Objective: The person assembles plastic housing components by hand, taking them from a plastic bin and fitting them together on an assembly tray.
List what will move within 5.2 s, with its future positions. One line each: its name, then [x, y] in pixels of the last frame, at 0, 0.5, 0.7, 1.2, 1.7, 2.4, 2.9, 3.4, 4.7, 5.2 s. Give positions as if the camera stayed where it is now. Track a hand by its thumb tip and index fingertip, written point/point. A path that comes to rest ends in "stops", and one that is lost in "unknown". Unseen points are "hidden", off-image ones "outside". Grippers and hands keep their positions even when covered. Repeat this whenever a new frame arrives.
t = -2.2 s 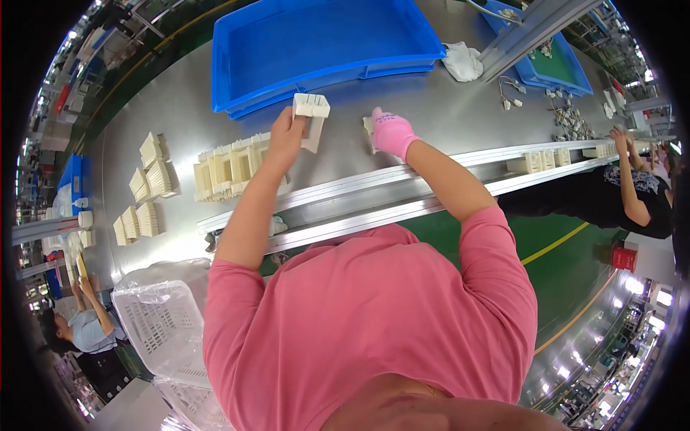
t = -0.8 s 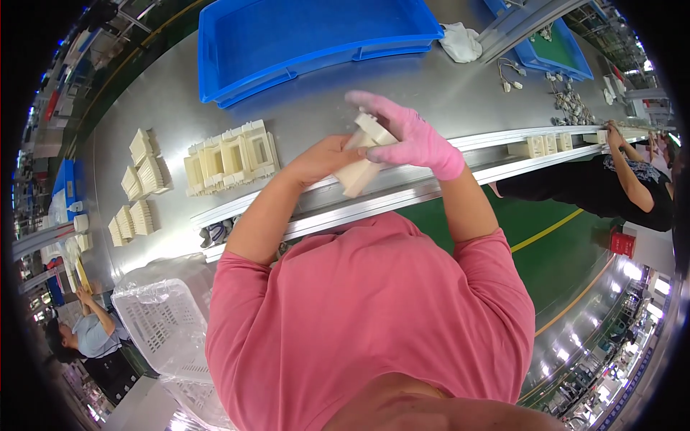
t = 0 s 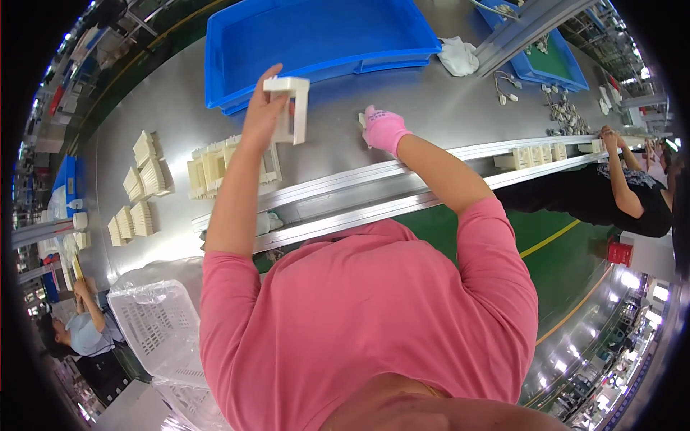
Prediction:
cream plastic housing frame: [288, 110] [336, 118] [336, 115] [346, 126] [444, 171] [493, 162] [493, 162] [493, 162] hidden hidden
cream plastic housing frame: hidden [264, 161] [264, 161] [264, 161] [267, 165] [327, 123] [334, 121] [338, 129] [484, 163] [484, 163]
cream plastic housing frame: hidden hidden hidden hidden hidden [238, 161] [238, 161] [238, 161] [306, 114] [335, 121]
cream plastic cover plate: [365, 127] [345, 126] [341, 123] [347, 129] hidden hidden hidden hidden hidden hidden
cream plastic cover plate: hidden hidden hidden hidden [372, 130] [368, 127] [339, 127] [336, 134] hidden hidden
cream plastic cover plate: hidden hidden hidden hidden hidden hidden hidden hidden [366, 126] [340, 129]
left hand: [288, 95]/[290, 85] [333, 115]/[338, 112] [327, 116]/[335, 106] [339, 123]/[343, 115] [276, 147]/[286, 139] [322, 121]/[320, 117] [328, 118]/[335, 111] [336, 126]/[339, 114] [301, 112]/[302, 111] [322, 120]/[332, 111]
right hand: [367, 129]/[376, 117] [351, 131]/[356, 128] [347, 133]/[352, 105] [362, 135]/[356, 97] [446, 157]/[454, 145] [368, 126]/[374, 114] [344, 130]/[349, 115] [348, 145]/[338, 112] [363, 129]/[368, 118] [345, 135]/[350, 106]

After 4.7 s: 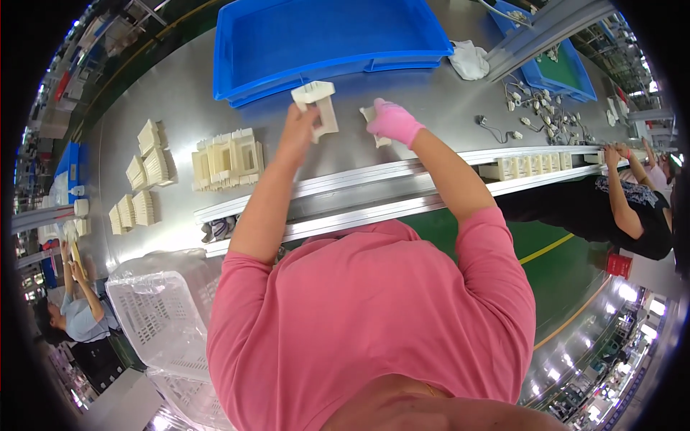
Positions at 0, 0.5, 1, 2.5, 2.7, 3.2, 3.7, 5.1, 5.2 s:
cream plastic housing frame: [317, 109] [346, 118] [358, 129] hidden hidden hidden hidden hidden hidden
cream plastic housing frame: hidden hidden hidden [250, 154] [247, 155] [247, 155] [259, 150] [277, 116] [275, 119]
cream plastic cover plate: [375, 125] [350, 126] [358, 133] hidden hidden hidden hidden hidden hidden
cream plastic cover plate: hidden hidden hidden [384, 131] [384, 131] [396, 128] [396, 131] [287, 123] [284, 125]
left hand: [312, 107]/[313, 107] [332, 116]/[343, 107] [354, 128]/[359, 121] [250, 145]/[244, 137] [198, 157]/[195, 158] [160, 170]/[157, 153] [251, 135]/[264, 122] [271, 119]/[284, 108] [269, 119]/[282, 107]
right hand: [373, 128]/[378, 117] [355, 133]/[361, 104] [368, 140]/[363, 106] [481, 137]/[493, 123] [391, 123]/[400, 100] [397, 139]/[401, 115] [396, 130]/[404, 123] [291, 133]/[294, 104] [288, 135]/[290, 104]

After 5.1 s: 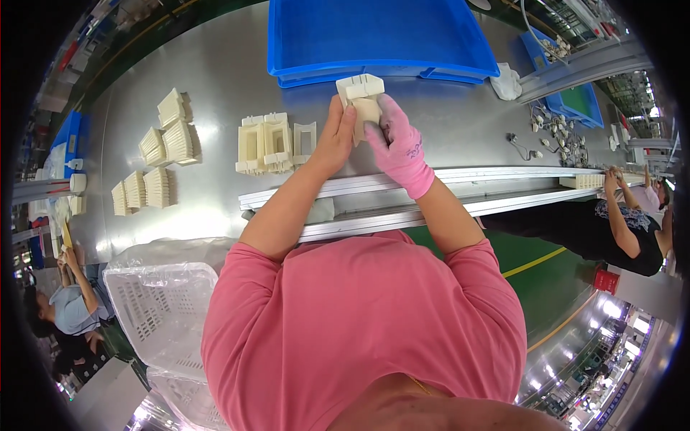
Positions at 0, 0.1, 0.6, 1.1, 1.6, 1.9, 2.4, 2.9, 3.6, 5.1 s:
cream plastic housing frame: [361, 106] [359, 108] [380, 138] hidden hidden hidden hidden hidden hidden hidden
cream plastic housing frame: [305, 141] [305, 141] [305, 141] [305, 141] [305, 141] [305, 141] [305, 141] [308, 149] [386, 123] [541, 183]
cream plastic cover plate: [367, 114] [364, 116] [378, 141] hidden hidden hidden hidden hidden hidden hidden
stack of cream cover plates: [179, 141] [179, 141] [179, 141] [179, 144] [196, 141] [202, 101] [416, 123] [440, 122] [458, 125] [458, 125]
left hand: [350, 107]/[359, 99] [349, 107]/[358, 97] [385, 137]/[390, 134] [183, 144]/[184, 115] [207, 159]/[179, 136] [223, 117]/[200, 107] [406, 145]/[408, 136] [308, 145]/[315, 140] [382, 118]/[380, 113] [276, 141]/[285, 141]
right hand: [370, 126]/[384, 97] [368, 127]/[381, 96] [397, 130]/[407, 82] [492, 178]/[503, 168] [465, 175]/[463, 158] [445, 151]/[449, 132] [409, 116]/[425, 95] [432, 118]/[446, 102] [407, 135]/[410, 140] [448, 134]/[458, 118]

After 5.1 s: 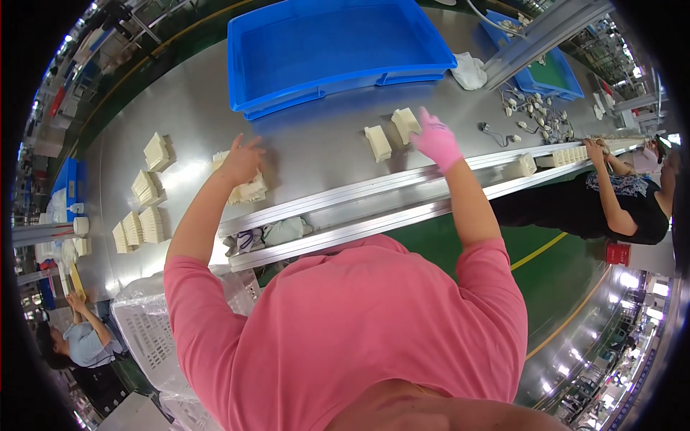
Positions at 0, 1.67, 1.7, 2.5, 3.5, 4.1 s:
cream plastic housing frame: [248, 176] [357, 156] [364, 164] [533, 167] hidden hidden
cream plastic housing frame: hidden hidden hidden [271, 136] [340, 134] [365, 176]
cream plastic cover plate: hidden hidden hidden [399, 120] [344, 141] [364, 179]
left hand: [250, 169]/[259, 168] [350, 148]/[356, 144] [356, 155]/[365, 153] [259, 129]/[264, 115] [330, 133]/[336, 118] [360, 177]/[366, 175]
right hand: [415, 136]/[423, 118] [368, 154]/[366, 109] [372, 161]/[368, 110] [404, 128]/[410, 114] [348, 153]/[352, 124] [377, 174]/[366, 126]

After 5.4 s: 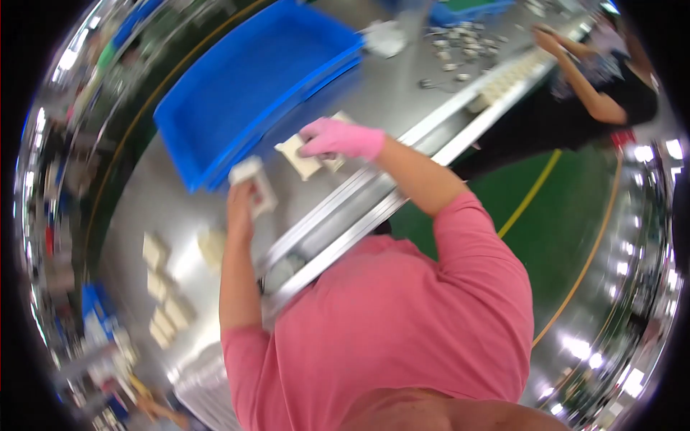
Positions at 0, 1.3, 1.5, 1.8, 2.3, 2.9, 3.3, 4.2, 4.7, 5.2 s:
cream plastic housing frame: [254, 186] [316, 210] [387, 171] [470, 113] hidden hidden hidden hidden hidden hidden
cream plastic housing frame: [212, 248] [212, 248] [212, 248] [223, 238] [249, 220] [262, 184] [267, 183] [267, 188] [376, 181] [447, 127]
cream plastic housing frame: hidden hidden hidden hidden hidden [224, 229] [224, 229] [224, 229] [224, 229] [219, 201]
stack of cream cover plates: [343, 121] [343, 121] [343, 121] [343, 121] [340, 124] [333, 134] [333, 134] [333, 134] [333, 134] [344, 125]
cream plastic cover plate: [300, 156] [316, 212] [387, 176] hidden hidden hidden hidden hidden hidden hidden
cream plastic cover plate: hidden hidden hidden hidden [336, 121] [298, 182] [283, 180] [281, 184] [384, 181] hidden
left hand: [248, 181]/[252, 182] [290, 207]/[290, 191] [218, 222]/[196, 210] [220, 219]/[201, 219] [237, 216]/[247, 209] [263, 181]/[264, 169] [266, 176]/[274, 168] [277, 177]/[282, 169] [255, 197]/[246, 178] [229, 176]/[226, 166]
right hand: [306, 154]/[312, 151] [319, 194]/[295, 165] [383, 163]/[386, 146] [369, 135]/[370, 120] [346, 136]/[341, 118] [301, 176]/[308, 182] [286, 180]/[285, 172] [289, 191]/[271, 164] [378, 158]/[373, 136] [350, 127]/[350, 112]

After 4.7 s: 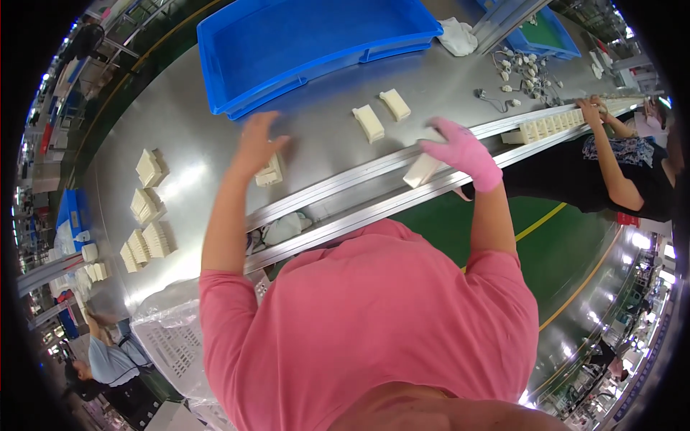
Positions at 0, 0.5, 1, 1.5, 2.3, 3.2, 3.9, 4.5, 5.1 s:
cream plastic housing frame: [425, 167] [500, 144] [500, 144] [500, 144] hidden hidden hidden hidden hidden
cream plastic housing frame: [268, 164] [260, 127] [321, 126] [321, 125] [435, 164] [486, 146] stops
cream plastic housing frame: hidden [264, 165] [264, 165] [264, 165] [269, 170] [289, 129] [330, 126] [329, 124] [364, 167]
cream plastic cover plate: hidden [391, 100] [345, 130] [329, 130] [434, 166] hidden hidden hidden hidden
cream plastic cover plate: hidden hidden hidden hidden hidden [375, 88] [335, 133] [334, 132] [359, 172]
left hand: [282, 139]/[279, 117] [264, 108]/[264, 97] [322, 119]/[323, 117] [314, 122]/[322, 111] [272, 146]/[281, 135] [284, 116]/[287, 114] [320, 125]/[328, 113] [319, 125]/[327, 109] [359, 164]/[363, 161]
right hand: [427, 145]/[428, 124] [398, 105]/[403, 91] [355, 128]/[359, 130] [337, 140]/[333, 108] [432, 149]/[439, 133] [375, 98]/[378, 98] [343, 143]/[346, 112] [342, 144]/[347, 111] [378, 155]/[363, 111]

